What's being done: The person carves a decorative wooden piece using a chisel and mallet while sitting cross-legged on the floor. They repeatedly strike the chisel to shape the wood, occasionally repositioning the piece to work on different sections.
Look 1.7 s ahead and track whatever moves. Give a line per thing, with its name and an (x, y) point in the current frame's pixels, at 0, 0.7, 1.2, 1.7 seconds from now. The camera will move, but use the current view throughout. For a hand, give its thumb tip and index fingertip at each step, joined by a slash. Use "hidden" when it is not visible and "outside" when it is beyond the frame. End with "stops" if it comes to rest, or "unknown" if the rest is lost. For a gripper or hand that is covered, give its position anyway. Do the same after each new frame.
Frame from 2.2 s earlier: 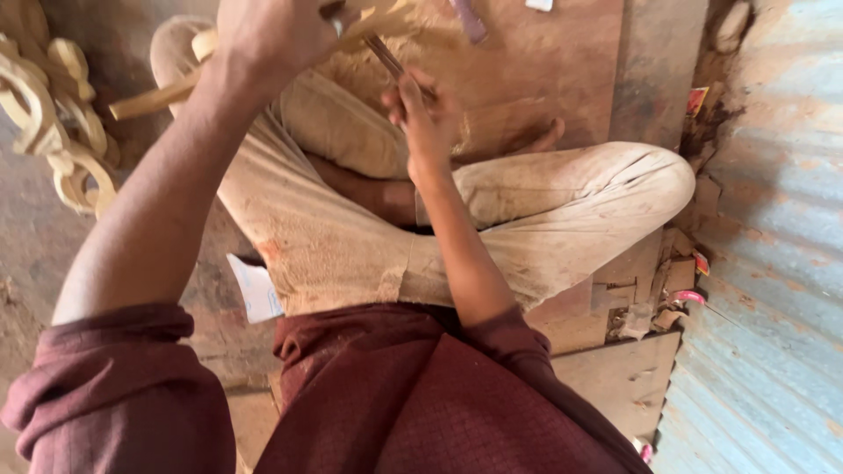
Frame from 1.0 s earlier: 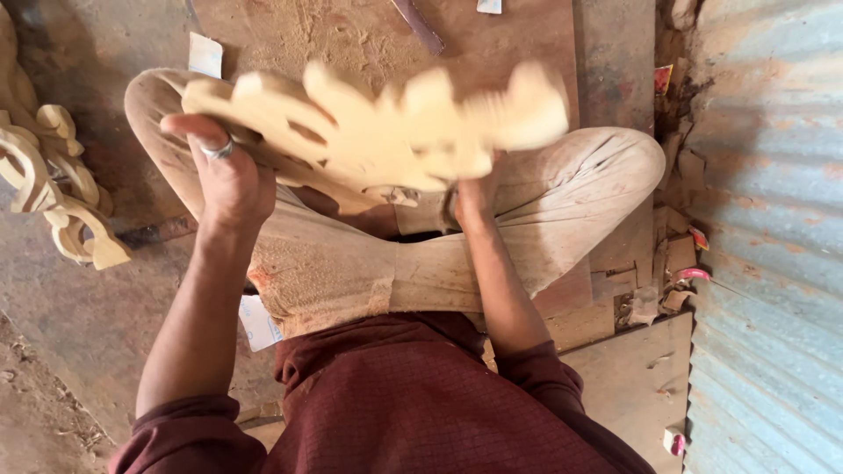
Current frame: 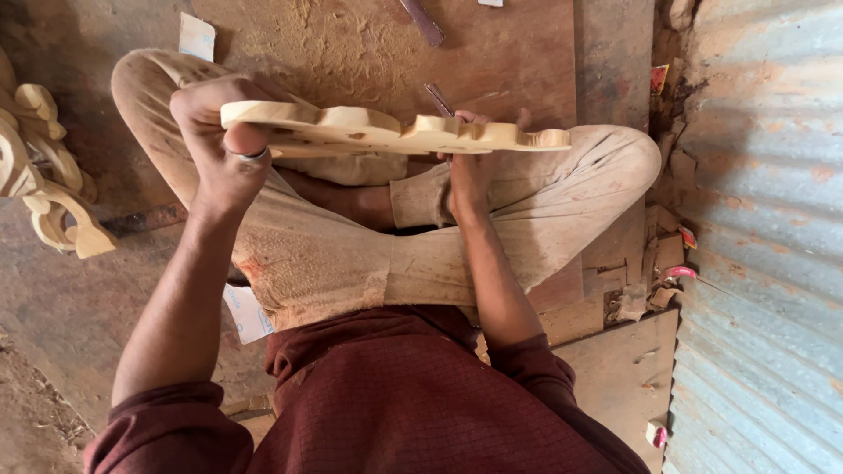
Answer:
flat leaf-shaped wooden cutout: (385, 136) (379, 126) (372, 102) (374, 103)
thin dark sanding stick: (441, 103) hidden hidden (455, 115)
left hand: (252, 138)/(281, 124) (183, 97)/(253, 70) (184, 100)/(238, 50) (229, 139)/(263, 114)
right hand: (462, 122)/(484, 106) (453, 136)/(462, 119) (454, 124)/(459, 106) (458, 120)/(457, 114)

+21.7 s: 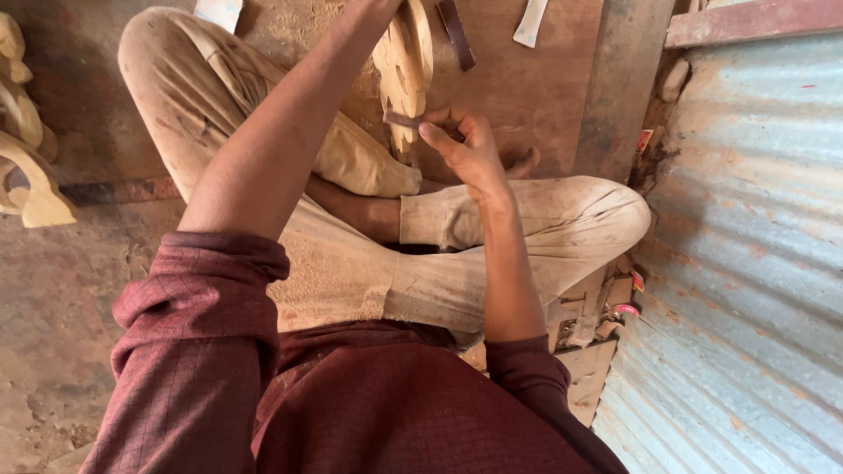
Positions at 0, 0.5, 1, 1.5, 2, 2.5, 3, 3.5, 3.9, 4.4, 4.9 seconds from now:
flat leaf-shaped wooden cutout: hidden hidden (388, 54) (380, 23) (371, 21) (372, 26) (380, 21) outside outside (385, 0) (385, 2)
thin dark sanding stick: (408, 122) (401, 121) (394, 117) (388, 104) (381, 103) (380, 113) (388, 116) (384, 104) (387, 86) stops
right hand: (415, 123)/(416, 121) (413, 116)/(416, 115) (404, 117)/(406, 114) (403, 113)/(407, 112) (398, 115)/(402, 113) (397, 117)/(401, 115) (402, 119)/(408, 117) (398, 115)/(405, 109) (405, 94)/(410, 92) (405, 100)/(409, 99) (404, 101)/(409, 99)

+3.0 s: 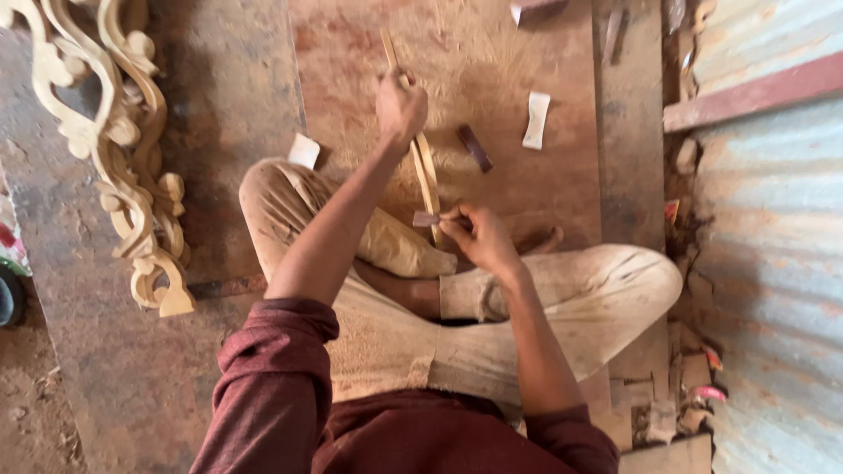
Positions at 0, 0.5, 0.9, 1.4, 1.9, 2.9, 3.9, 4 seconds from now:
flat leaf-shaped wooden cutout: (419, 151) (421, 136) stops
thin dark sanding stick: (429, 219) (425, 210) (428, 196) (430, 199) (428, 200) (429, 200) (435, 205) (431, 200)
left hand: (415, 95)/(412, 70) (417, 78)/(412, 59) (416, 83)/(415, 59) (417, 86)/(416, 64) (418, 78)/(416, 65) (417, 79)/(413, 60) (423, 85)/(422, 67) (422, 85)/(417, 64)
right hand: (440, 220)/(446, 218) (437, 217)/(443, 212) (442, 201)/(447, 198) (442, 205)/(446, 204) stops

